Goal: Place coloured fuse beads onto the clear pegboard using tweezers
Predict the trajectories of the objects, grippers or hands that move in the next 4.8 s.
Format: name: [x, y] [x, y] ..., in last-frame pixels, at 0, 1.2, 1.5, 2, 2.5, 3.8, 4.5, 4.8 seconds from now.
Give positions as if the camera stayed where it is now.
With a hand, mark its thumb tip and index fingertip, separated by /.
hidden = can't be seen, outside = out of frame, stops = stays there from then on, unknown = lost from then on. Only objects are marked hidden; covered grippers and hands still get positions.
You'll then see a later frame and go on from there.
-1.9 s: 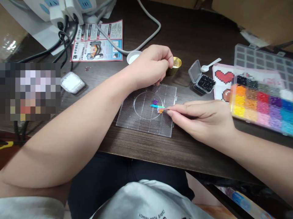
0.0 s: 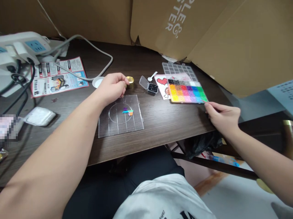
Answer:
pink metal tweezers: [207, 103] [207, 104] [208, 104] [210, 104] [215, 110] [139, 112] [141, 111] [140, 109]
left hand: [124, 88]/[127, 85] [123, 90]/[127, 86] [124, 90]/[127, 85] [124, 89]/[127, 85] [122, 87]/[127, 86] [120, 86]/[129, 86] [123, 84]/[132, 84] [127, 83]/[131, 86]
right hand: [205, 105]/[204, 105] [207, 106]/[203, 106] [207, 107]/[205, 104] [209, 107]/[206, 105] [210, 114]/[210, 106] [136, 113]/[132, 117] [138, 114]/[134, 115] [138, 111]/[134, 113]

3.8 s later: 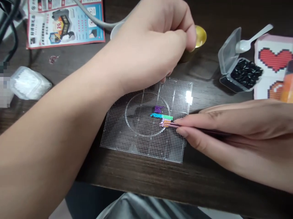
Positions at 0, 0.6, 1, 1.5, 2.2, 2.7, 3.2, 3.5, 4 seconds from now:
pink metal tweezers: [190, 128] [194, 128] [196, 125] [194, 121] [193, 120] [196, 120] outside hidden outside
left hand: [165, 47]/[189, 52] [174, 42]/[196, 47] [185, 40]/[193, 51] [186, 44]/[197, 49] [192, 40]/[195, 50] [186, 44]/[196, 47] [187, 53]/[189, 55] [187, 59]/[190, 58] [183, 59]/[186, 57]
right hand: [179, 124]/[169, 133] [183, 127]/[175, 130] [185, 124]/[178, 127] [186, 118]/[176, 127] [185, 117]/[177, 130] [185, 115]/[176, 126] unknown

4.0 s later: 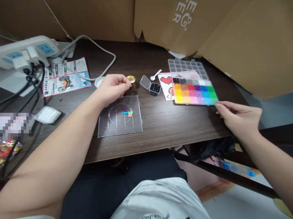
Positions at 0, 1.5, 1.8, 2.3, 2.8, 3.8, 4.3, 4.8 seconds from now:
pink metal tweezers: [219, 104] [135, 112] stops
right hand: [214, 107]/[216, 103] [134, 114]/[129, 116] [134, 113]/[130, 115] [134, 112]/[130, 116] [134, 113]/[129, 116] [134, 113]/[130, 115] [132, 113]/[129, 114] [135, 114]/[128, 115]

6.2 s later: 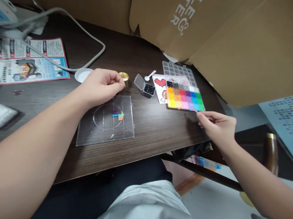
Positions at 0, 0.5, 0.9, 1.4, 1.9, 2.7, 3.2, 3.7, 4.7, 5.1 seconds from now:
pink metal tweezers: [201, 113] [200, 112] [203, 110] [201, 104] [200, 105] [202, 112] [203, 109] [183, 110] [128, 111] [127, 111]
right hand: [196, 114]/[197, 115] [197, 113]/[196, 113] [200, 110]/[200, 110] [197, 106]/[198, 107] [198, 106]/[198, 107] [199, 109]/[197, 109] [201, 106]/[199, 107] unknown

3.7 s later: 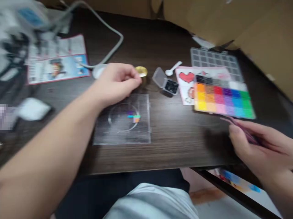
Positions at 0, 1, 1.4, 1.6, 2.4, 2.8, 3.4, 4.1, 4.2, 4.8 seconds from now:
pink metal tweezers: [215, 113] [143, 111] [142, 111] [142, 110] [140, 111] [140, 111] [140, 112] [141, 112] [141, 112] [152, 109]

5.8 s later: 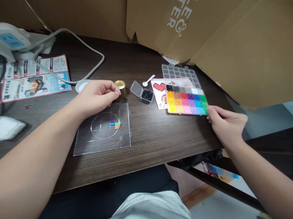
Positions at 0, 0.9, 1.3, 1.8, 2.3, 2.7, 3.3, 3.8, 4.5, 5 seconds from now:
pink metal tweezers: [210, 106] [209, 107] [203, 105] [200, 101] [209, 103] [127, 126] stops
right hand: [205, 111]/[205, 109] [205, 110]/[204, 109] [201, 107]/[199, 107] [199, 103]/[196, 100] [204, 109]/[203, 101] [126, 128]/[118, 131] [127, 127]/[123, 131] [127, 127]/[123, 132] [127, 128]/[125, 134] [126, 127]/[122, 133]

